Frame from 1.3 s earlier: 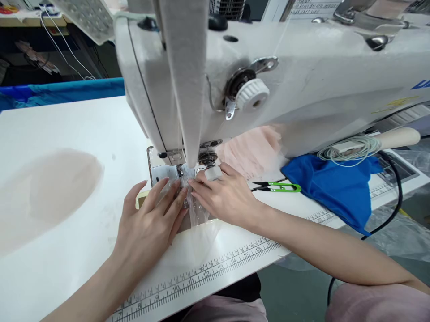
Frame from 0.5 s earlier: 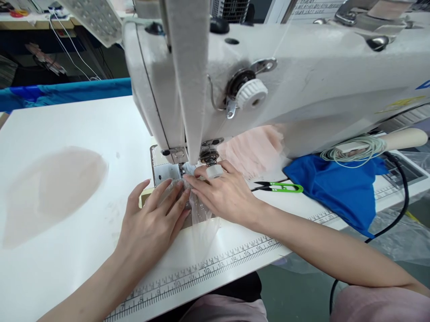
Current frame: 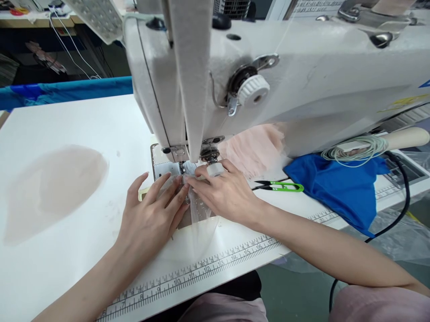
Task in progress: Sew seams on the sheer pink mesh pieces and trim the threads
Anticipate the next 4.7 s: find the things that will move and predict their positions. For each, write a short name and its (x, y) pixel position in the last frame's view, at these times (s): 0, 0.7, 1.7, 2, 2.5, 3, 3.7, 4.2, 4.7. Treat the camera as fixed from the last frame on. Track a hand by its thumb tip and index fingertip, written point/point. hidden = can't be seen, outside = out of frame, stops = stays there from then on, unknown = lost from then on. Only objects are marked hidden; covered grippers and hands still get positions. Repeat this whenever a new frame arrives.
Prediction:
sheer pink mesh piece with seams: (199, 211) (199, 209) (199, 209) (198, 209) (194, 207) (190, 203) (186, 193) (187, 198) (190, 195)
left hand: (184, 199)/(189, 186) (183, 198)/(191, 184) (184, 199)/(191, 182) (184, 197)/(190, 182) (181, 204)/(185, 188) (165, 215)/(175, 232) (181, 198)/(181, 201) (186, 222)/(190, 213) (178, 225)/(195, 210)
right hand: (197, 184)/(190, 178) (197, 183)/(194, 176) (196, 182)/(195, 175) (196, 182)/(193, 172) (200, 182)/(196, 176) (209, 211)/(213, 213) (205, 185)/(197, 189) (207, 208)/(210, 216) (205, 208)/(204, 216)

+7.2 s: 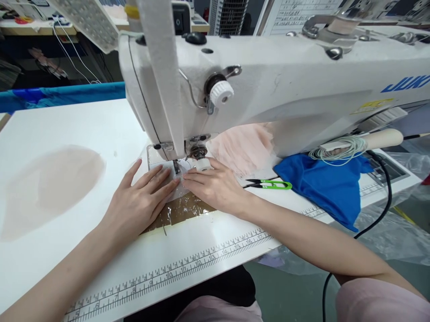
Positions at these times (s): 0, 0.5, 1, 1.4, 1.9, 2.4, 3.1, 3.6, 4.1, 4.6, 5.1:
sheer pink mesh piece with seams: (179, 183) (178, 182) (176, 178) (176, 178) (176, 176) (168, 194) (185, 195) (185, 196) (185, 196) (181, 195) (177, 194)
left hand: (168, 192)/(179, 179) (165, 190)/(179, 179) (164, 185)/(177, 174) (164, 185)/(180, 173) (166, 185)/(178, 171) (160, 188)/(167, 181) (175, 196)/(181, 180) (177, 200)/(181, 178) (177, 200)/(181, 179) (169, 201)/(176, 194) (169, 200)/(179, 182)
right hand: (193, 179)/(186, 184) (191, 179)/(184, 183) (189, 176)/(183, 180) (192, 174)/(182, 179) (195, 172)/(185, 176) (183, 193)/(172, 194) (197, 179)/(187, 176) (185, 181)/(186, 174) (185, 183)/(186, 174) (181, 233)/(184, 192) (187, 195)/(185, 199)

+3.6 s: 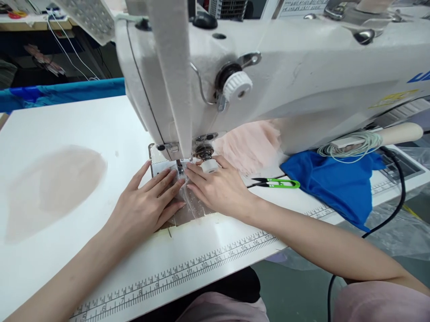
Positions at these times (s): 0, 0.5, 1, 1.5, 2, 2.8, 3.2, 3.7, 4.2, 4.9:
sheer pink mesh piece with seams: (189, 197) (189, 197) (185, 196) (181, 196) (181, 194) (182, 189) (182, 187) (182, 184) (182, 179) (176, 179)
left hand: (181, 201)/(184, 179) (181, 202)/(185, 179) (173, 202)/(180, 195) (172, 201)/(183, 183) (170, 201)/(183, 185) (172, 198)/(182, 182) (174, 198)/(184, 182) (172, 200)/(185, 186) (171, 196)/(186, 183) (184, 177)/(181, 171)
right hand: (189, 182)/(189, 174) (189, 183)/(189, 174) (187, 236)/(188, 193) (192, 197)/(190, 200) (190, 197)/(190, 200) (192, 192)/(192, 198) (193, 188)/(188, 191) (191, 189)/(188, 190) (192, 188)/(187, 187) (182, 172)/(189, 171)

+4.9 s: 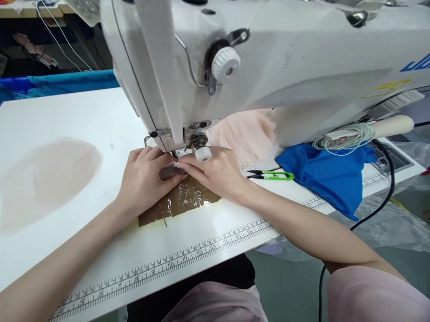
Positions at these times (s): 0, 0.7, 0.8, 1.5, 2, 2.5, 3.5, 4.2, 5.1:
sheer pink mesh piece with seams: (172, 170) (176, 171) (179, 173) (177, 172) (176, 162) (175, 161) (176, 161) (182, 191) (167, 227)
left hand: (180, 169)/(177, 163) (177, 170)/(178, 170) (173, 177)/(180, 173) (169, 194)/(178, 180) (169, 187)/(175, 168) (173, 190)/(177, 170) (171, 179)/(169, 157) (181, 211)/(187, 189) (170, 207)/(179, 196)
right hand: (178, 162)/(185, 163) (181, 169)/(184, 172) (185, 177)/(185, 180) (190, 179)/(184, 183) (190, 170)/(183, 174) (193, 173)/(180, 174) (195, 166)/(184, 167) (196, 170)/(180, 167) (168, 207)/(173, 203)

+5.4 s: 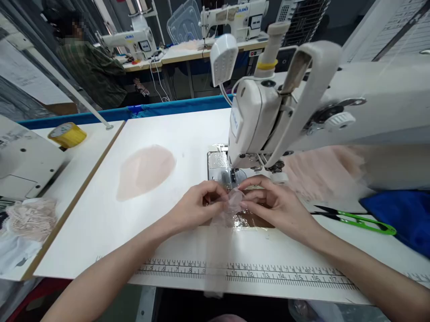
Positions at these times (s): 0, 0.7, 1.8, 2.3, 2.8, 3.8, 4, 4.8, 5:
sheer pink mesh piece with seams: (223, 224) (235, 212) (234, 212) (236, 214) (240, 220) (247, 201) stops
left hand: (228, 204)/(227, 207) (243, 204)/(232, 206) (240, 198)/(236, 200) (242, 206)/(238, 201) (243, 213)/(247, 213) (244, 214)/(253, 196) (240, 206)/(248, 193) (237, 201)/(241, 187) (237, 201)/(240, 187)
right hand: (239, 201)/(237, 191) (242, 207)/(242, 205) (245, 204)/(241, 200) (254, 202)/(251, 206) (254, 221)/(254, 223) (244, 182)/(246, 186) (251, 185)/(241, 184) (249, 191)/(245, 186) (248, 191)/(244, 186)

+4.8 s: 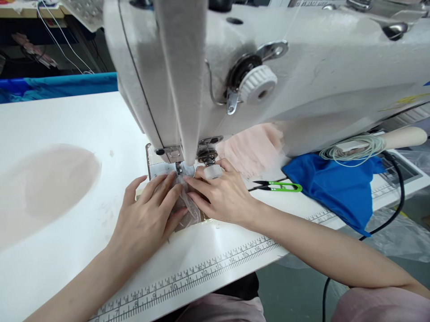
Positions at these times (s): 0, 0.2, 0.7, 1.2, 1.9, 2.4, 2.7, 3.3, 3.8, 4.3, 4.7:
sheer pink mesh piece with seams: (190, 202) (190, 202) (191, 204) (190, 206) (182, 202) (174, 195) (174, 194) (171, 193) (181, 203) stops
left hand: (182, 203)/(184, 186) (182, 203)/(183, 185) (183, 203)/(183, 185) (181, 203)/(182, 183) (160, 205)/(172, 214) (175, 194)/(173, 204) (166, 194)/(180, 179) (171, 194)/(171, 197) (179, 215)/(185, 205) (177, 221)/(191, 203) (173, 216)/(188, 200)
right hand: (192, 189)/(190, 182) (191, 189)/(189, 182) (192, 188)/(188, 179) (192, 187)/(188, 177) (200, 192)/(194, 199) (196, 183)/(191, 186) (198, 182)/(191, 186) (194, 181)/(187, 183) (201, 195)/(198, 204) (200, 198)/(197, 207) (199, 196)/(196, 204)

